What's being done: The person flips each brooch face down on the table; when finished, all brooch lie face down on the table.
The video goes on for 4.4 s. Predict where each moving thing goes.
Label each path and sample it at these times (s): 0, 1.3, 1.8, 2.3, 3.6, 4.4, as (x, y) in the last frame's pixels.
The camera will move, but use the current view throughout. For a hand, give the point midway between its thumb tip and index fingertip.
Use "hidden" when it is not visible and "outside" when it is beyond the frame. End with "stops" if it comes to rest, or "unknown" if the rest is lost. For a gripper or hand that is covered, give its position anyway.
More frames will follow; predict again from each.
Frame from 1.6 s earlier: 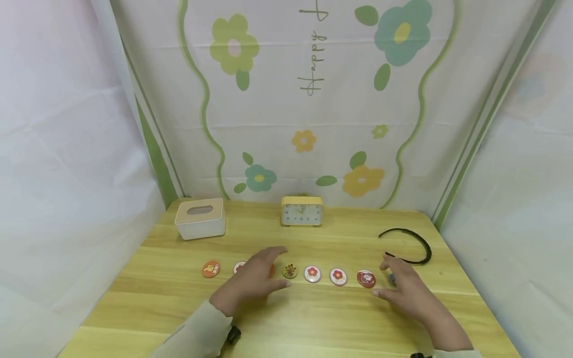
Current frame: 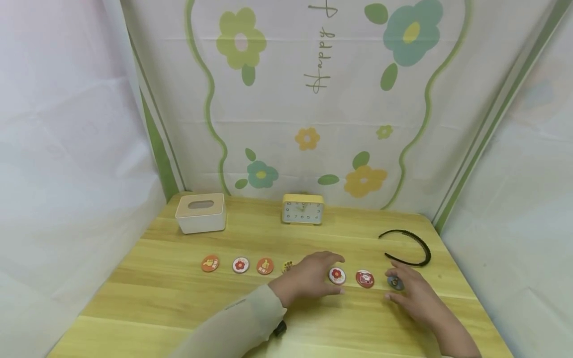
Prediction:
left hand: (346, 278) (379, 276) (381, 278) (387, 280) (395, 287) (395, 285)
right hand: (386, 290) (399, 287) stops

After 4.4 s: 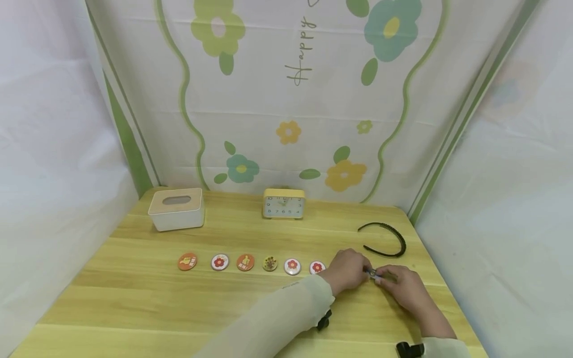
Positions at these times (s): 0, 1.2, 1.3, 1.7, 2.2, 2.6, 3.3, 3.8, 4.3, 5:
left hand: (374, 277) (374, 272) (373, 270) (372, 273) (371, 275) (370, 279) (371, 275) (366, 272) (354, 274) (347, 273)

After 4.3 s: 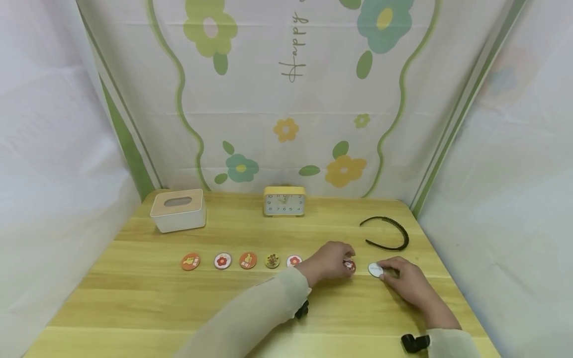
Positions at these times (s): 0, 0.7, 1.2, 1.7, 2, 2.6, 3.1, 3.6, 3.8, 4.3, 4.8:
right hand: (380, 273) (380, 273) (369, 268) (356, 273) (356, 272) (360, 265) (359, 267) (358, 269) stops

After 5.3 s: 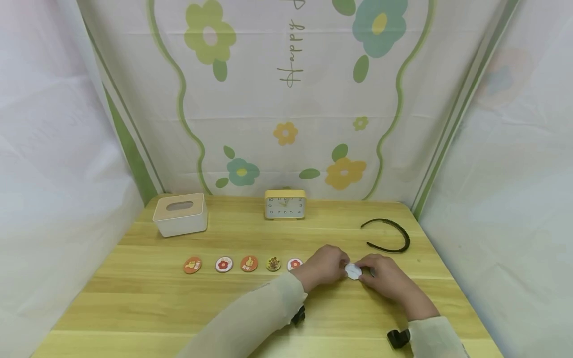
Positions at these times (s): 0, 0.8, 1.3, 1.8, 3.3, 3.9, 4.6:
left hand: (349, 272) (325, 269) (320, 275) (321, 275) (323, 275) (322, 268) (324, 263)
right hand: (358, 273) (359, 273) (358, 273) (353, 271) (327, 275) (329, 269) (330, 268)

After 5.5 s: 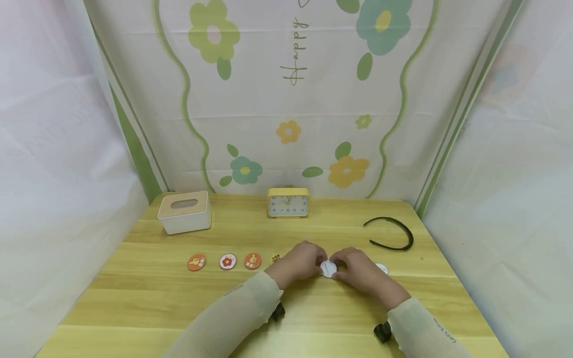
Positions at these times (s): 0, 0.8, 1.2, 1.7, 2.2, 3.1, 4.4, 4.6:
left hand: (325, 272) (325, 272) (316, 264) (300, 265) (297, 267) (297, 267) (299, 262) (299, 259)
right hand: (331, 272) (332, 271) (332, 271) (332, 272) (331, 271) (311, 271) (306, 262) (305, 261)

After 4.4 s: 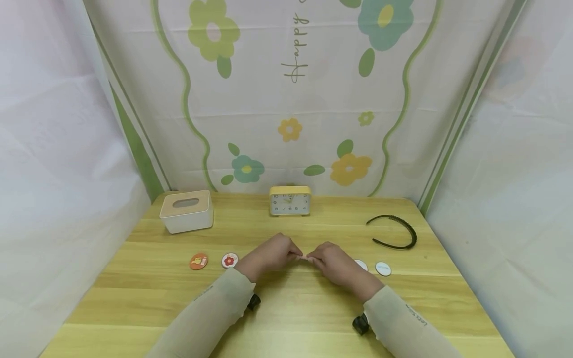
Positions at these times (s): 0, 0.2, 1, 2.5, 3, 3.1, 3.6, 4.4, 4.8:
left hand: (301, 261) (301, 258) (301, 264) (299, 267) (280, 259) (276, 261) stops
right hand: (308, 261) (307, 260) (305, 267) (305, 267) (305, 267) (306, 268) (306, 267) (290, 264) (283, 265)

